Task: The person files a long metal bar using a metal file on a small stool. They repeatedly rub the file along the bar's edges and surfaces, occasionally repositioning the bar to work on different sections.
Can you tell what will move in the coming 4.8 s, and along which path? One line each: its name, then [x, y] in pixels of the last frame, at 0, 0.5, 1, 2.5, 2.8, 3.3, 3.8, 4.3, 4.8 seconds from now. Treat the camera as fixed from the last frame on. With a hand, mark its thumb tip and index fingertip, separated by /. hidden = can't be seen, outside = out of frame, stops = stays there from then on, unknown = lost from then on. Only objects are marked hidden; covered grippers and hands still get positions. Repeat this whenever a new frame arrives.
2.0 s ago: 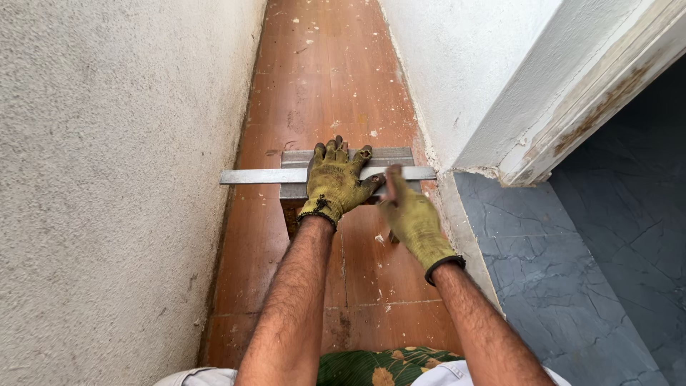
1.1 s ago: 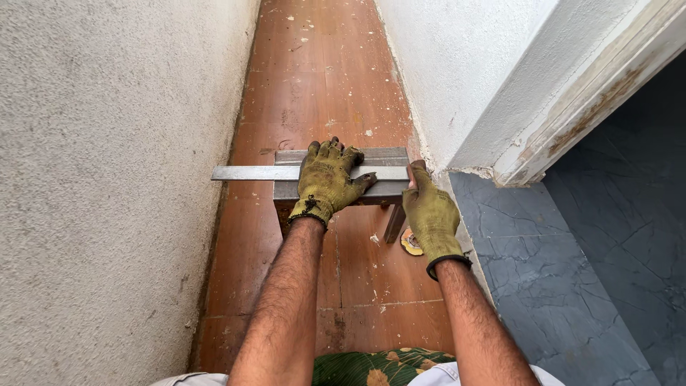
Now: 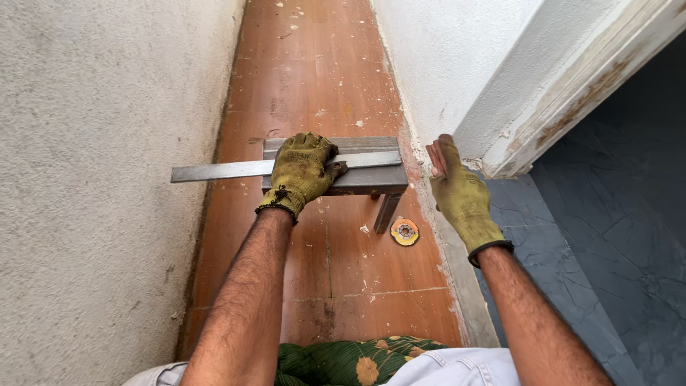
small reddish-brown file: [435, 158] [387, 151] [382, 158] [394, 143] [394, 142] [393, 140] [392, 138] [389, 136] [399, 149]
left hand: [345, 168]/[330, 153] [370, 163]/[356, 146] [365, 163]/[355, 148] [366, 157]/[353, 146] stops
right hand: [434, 173]/[441, 134] [391, 164]/[386, 144] [388, 170]/[383, 146] [386, 173]/[399, 147] [384, 171]/[396, 144] [383, 165]/[400, 145] [382, 165]/[395, 147] [378, 155]/[384, 156] [375, 164]/[384, 152]

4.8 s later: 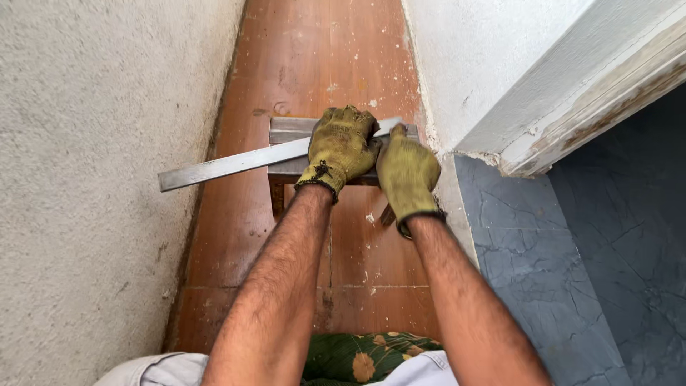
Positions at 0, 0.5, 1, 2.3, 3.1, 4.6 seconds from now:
small reddish-brown file: [419, 140] [428, 156] [412, 139] [404, 140] [406, 140] [428, 90]
right hand: [389, 153]/[400, 141] [418, 175]/[432, 144] [415, 148]/[413, 124] [407, 155]/[404, 136] [411, 161]/[407, 137] [426, 109]/[425, 97]

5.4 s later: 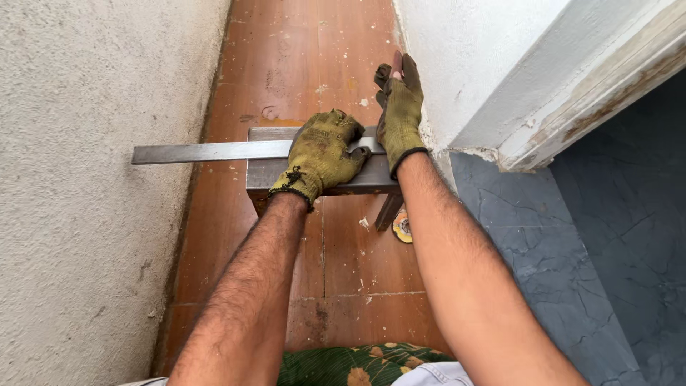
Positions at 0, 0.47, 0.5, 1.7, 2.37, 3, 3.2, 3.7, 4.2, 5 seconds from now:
long flat metal bar: [263, 150] [278, 147] [278, 150] [272, 152] [276, 148] [277, 150] [279, 150] [278, 148] [277, 150] [280, 153]
small reddish-brown file: [397, 64] [450, 124] [449, 126] [390, 143] [399, 133] [359, 141] [385, 138] [368, 140] [404, 141] [384, 154]
left hand: [366, 151]/[360, 134] [366, 154]/[350, 129] [364, 155]/[346, 127] [362, 153]/[346, 138] [359, 154]/[345, 138] [347, 150]/[348, 132] [344, 147]/[346, 136] [343, 148]/[344, 134] [323, 157]/[316, 137] [337, 158]/[324, 140]
right hand: [395, 77]/[405, 56] [443, 127]/[459, 103] [448, 123]/[464, 96] [389, 152]/[391, 126] [396, 148]/[408, 126] [382, 143]/[394, 124] [397, 133]/[406, 117] [383, 141]/[389, 141] [383, 166]/[395, 134] [390, 173]/[391, 140]

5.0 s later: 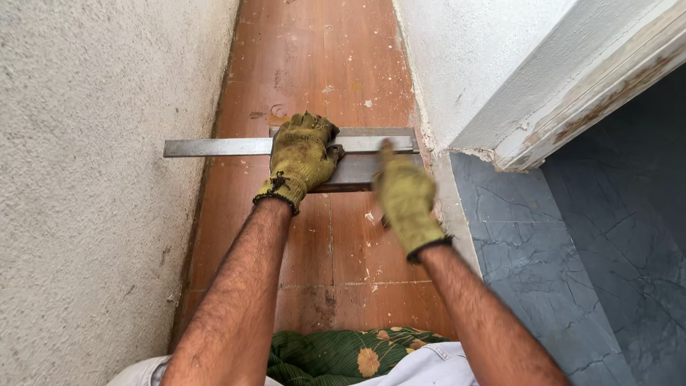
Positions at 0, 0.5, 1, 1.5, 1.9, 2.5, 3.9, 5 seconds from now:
long flat metal bar: [287, 146] [307, 151] [309, 149] [310, 146] [311, 149] [317, 145] [310, 146] [324, 148]
small reddish-brown file: [385, 148] [399, 146] [400, 142] [406, 140] [365, 151] [395, 142] [343, 148] [397, 138]
left hand: [341, 151]/[329, 134] [357, 157]/[343, 136] [355, 154]/[351, 140] [352, 151]/[349, 138] [355, 157]/[347, 141] [329, 120]/[306, 110] [339, 149]/[321, 129] [310, 138]/[270, 127]
right hand: [390, 166]/[392, 135] [394, 149]/[405, 168] [402, 152]/[400, 133] [391, 150]/[391, 129] [384, 160]/[374, 143] [389, 151]/[378, 146] [361, 150]/[349, 140] [398, 147]/[399, 130]

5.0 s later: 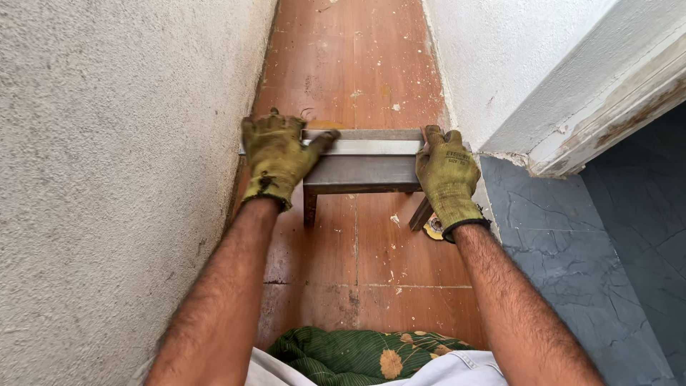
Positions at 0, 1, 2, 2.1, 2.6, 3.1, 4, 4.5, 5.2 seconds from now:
long flat metal bar: [354, 147] [373, 154] [351, 151] [343, 151] [338, 150] [338, 151] [331, 154] [324, 156] [310, 153]
small reddish-brown file: [426, 137] [370, 131] [460, 120] [457, 123] [410, 137] [404, 142] [431, 147] [439, 138] [414, 146]
left hand: [341, 136]/[303, 127] [392, 219]/[398, 226] [374, 161]/[351, 143] [370, 158]/[345, 141] [384, 135]/[347, 115] [369, 133]/[351, 133] [379, 160]/[364, 140] [388, 151]/[363, 135] [396, 152]/[376, 130]
right hand: [426, 146]/[428, 129] [373, 140]/[367, 126] [459, 126]/[457, 112] [462, 130]/[463, 115] [414, 156]/[412, 135] [401, 158]/[401, 138] [431, 154]/[430, 137] [439, 152]/[437, 137] [408, 159]/[418, 137]

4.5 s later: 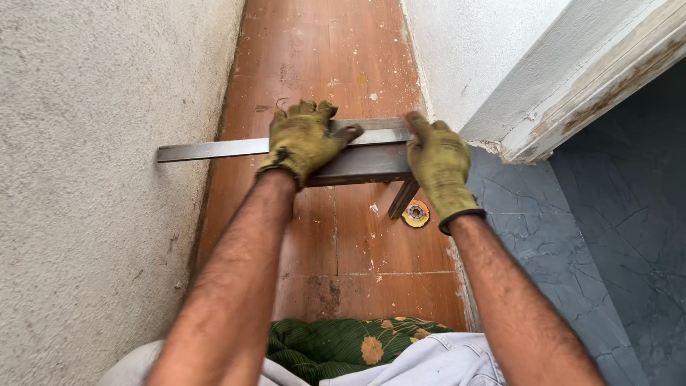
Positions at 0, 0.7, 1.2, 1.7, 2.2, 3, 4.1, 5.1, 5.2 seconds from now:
long flat metal bar: [292, 144] [276, 141] [276, 141] [275, 141] [275, 144] [274, 137] stops
small reddish-brown file: [409, 122] [385, 131] [374, 133] [374, 134] [370, 136] [395, 122] [394, 119] [399, 125] [392, 127]
left hand: [358, 136]/[332, 120] [365, 137]/[346, 114] [356, 136]/[344, 121] stops
right hand: [410, 137]/[407, 121] [379, 144]/[389, 121] [376, 148]/[379, 115] [368, 152]/[376, 116] [376, 150]/[377, 113] [393, 144]/[394, 117] [396, 127]/[397, 100] [393, 125]/[397, 107] [394, 134]/[396, 117]

